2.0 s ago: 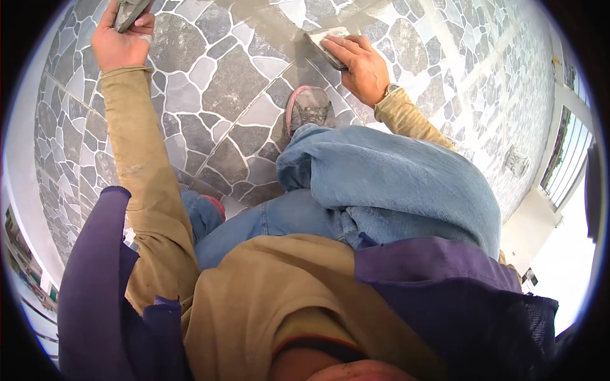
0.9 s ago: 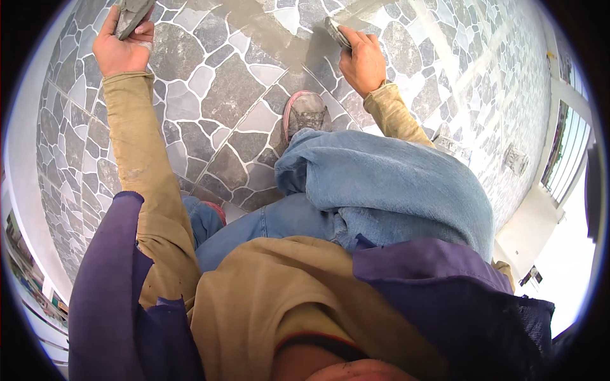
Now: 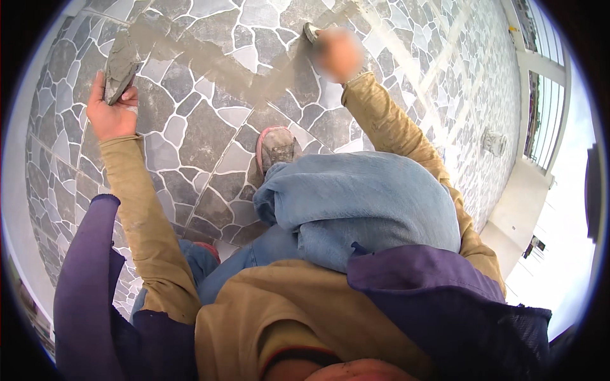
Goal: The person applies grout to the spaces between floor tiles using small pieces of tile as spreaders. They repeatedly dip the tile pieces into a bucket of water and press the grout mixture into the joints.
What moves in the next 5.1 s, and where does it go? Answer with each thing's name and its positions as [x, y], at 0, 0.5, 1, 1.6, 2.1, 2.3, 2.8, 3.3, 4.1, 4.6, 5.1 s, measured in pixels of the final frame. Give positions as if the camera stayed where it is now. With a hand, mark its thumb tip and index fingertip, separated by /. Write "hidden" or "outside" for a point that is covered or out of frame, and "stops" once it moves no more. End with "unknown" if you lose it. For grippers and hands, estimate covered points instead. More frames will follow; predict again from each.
gray grout-covered spreader: [121, 67] [120, 71] [145, 39] [124, 64] [135, 63] [142, 66] [226, 62] [177, 29] [147, 1] hidden hidden
gray grout-covered spreader: [312, 33] [350, 13] [391, 12] [364, 8] [317, 43] [288, 69] [263, 38] [292, 8] hidden [49, 73] hidden
left hand: [99, 78]/[111, 66] [99, 83]/[111, 70] [113, 58]/[125, 51] [102, 75]/[112, 67] [115, 63]/[124, 56] [118, 65]/[128, 56] [198, 62]/[217, 57] [141, 45]/[157, 35] [121, 21]/[142, 0] unknown
right hand: [326, 49]/[318, 36] [352, 21]/[349, 7] [373, 19]/[374, 6] [365, 18]/[361, 7] [271, 122]/[263, 97] [300, 82]/[293, 59] [274, 58]/[252, 29] [299, 27]/[288, 10] unknown

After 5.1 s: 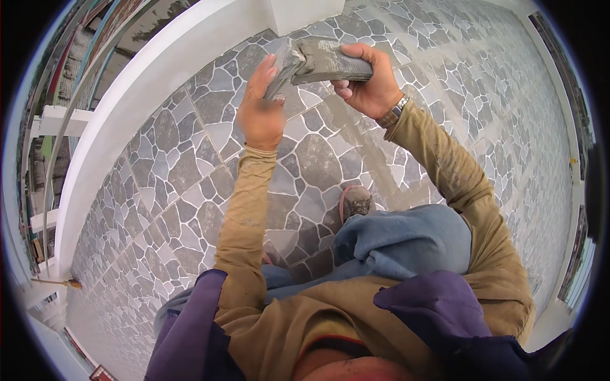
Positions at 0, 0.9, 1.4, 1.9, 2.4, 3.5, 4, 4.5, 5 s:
gray grout-covered spreader: [285, 67] [355, 137] [326, 125] [335, 129] [306, 127] [288, 129] [269, 127] [281, 125] [269, 130]
gray grout-covered spreader: [331, 60] [384, 133] [408, 107] [386, 118] [404, 93] [394, 76] [406, 84] [390, 74] [404, 84]
left hand: [288, 95]/[275, 69] [338, 134]/[349, 131] [312, 118]/[319, 117] [324, 118]/[330, 115] [295, 120]/[303, 114] [275, 123]/[282, 116] [257, 123]/[263, 113] [266, 123]/[273, 113] [256, 125]/[262, 115]
right hand: [348, 47]/[332, 58] [394, 146]/[380, 123] [419, 114]/[412, 109] [404, 126]/[384, 114] [414, 99]/[404, 87] [405, 83]/[398, 73] [418, 84]/[407, 74] [400, 80]/[392, 71] [418, 85]/[407, 74]

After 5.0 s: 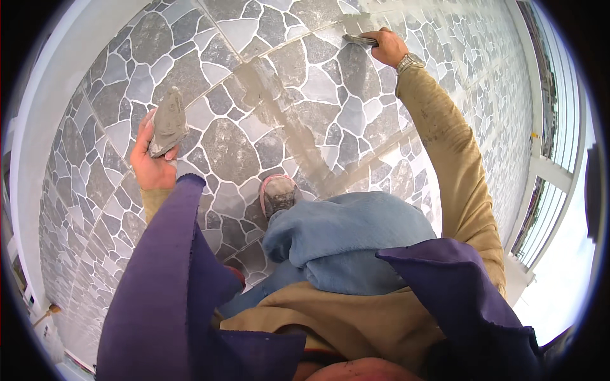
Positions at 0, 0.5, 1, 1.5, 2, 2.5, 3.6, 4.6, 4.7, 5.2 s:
gray grout-covered spreader: [168, 124] [206, 110] [237, 117] [209, 105] [223, 102] [201, 105] [179, 99] [170, 96] [178, 91] [174, 97]
gray grout-covered spreader: [359, 40] [332, 33] [279, 100] [357, 21] [371, 25] [328, 48] [313, 49] [329, 27] [379, 21] [396, 18]
left hand: [149, 123]/[158, 105] [186, 110]/[191, 96] [222, 102]/[228, 95] [194, 95]/[200, 87] [198, 99]/[204, 91] [178, 102]/[184, 92] [155, 103]/[163, 89] [150, 97]/[157, 84] [154, 96]/[161, 83] [150, 101]/[158, 89]
right hand: [378, 43]/[365, 29] [342, 41]/[336, 30] [307, 107]/[272, 99] [373, 28]/[359, 18] [369, 36]/[354, 23] [339, 62]/[321, 44] [328, 61]/[308, 48] [348, 37]/[332, 21] [376, 30]/[362, 17] [396, 28]/[390, 17]

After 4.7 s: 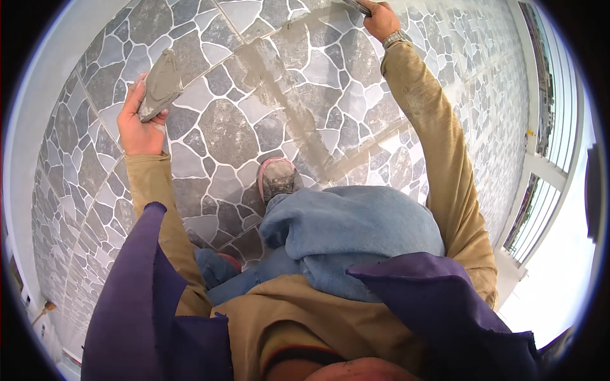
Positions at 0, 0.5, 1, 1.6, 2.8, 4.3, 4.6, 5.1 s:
gray grout-covered spreader: [160, 86] [156, 93] [165, 78] [143, 94] [134, 105] [151, 99] [158, 92] [207, 97]
gray grout-covered spreader: [358, 7] [375, 4] [284, 27] [250, 46] [319, 16] [362, 1] [277, 25] [217, 83]
left hand: [136, 93]/[142, 80] [132, 99]/[139, 86] [136, 85]/[145, 72] [120, 100]/[128, 87] [116, 109]/[123, 96] [128, 108]/[134, 90] [138, 102]/[144, 87] [187, 103]/[198, 92]
right hand: [355, 16]/[341, 4] [375, 14]/[369, 3] [297, 30]/[290, 21] [266, 47]/[259, 38] [326, 16]/[322, 11] [368, 7]/[367, 2] [280, 37]/[282, 32] [242, 88]/[210, 64]

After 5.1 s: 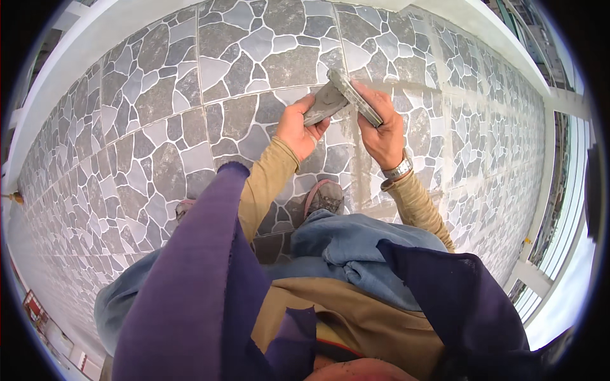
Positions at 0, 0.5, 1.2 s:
gray grout-covered spreader: [326, 102] [328, 67] [333, 131]
gray grout-covered spreader: [355, 97] [374, 107] [430, 108]
left hand: [309, 96]/[320, 94] [315, 75]/[310, 54] [325, 137]/[332, 123]
right hand: [367, 112]/[362, 83] [396, 111]/[384, 108] [447, 126]/[435, 112]

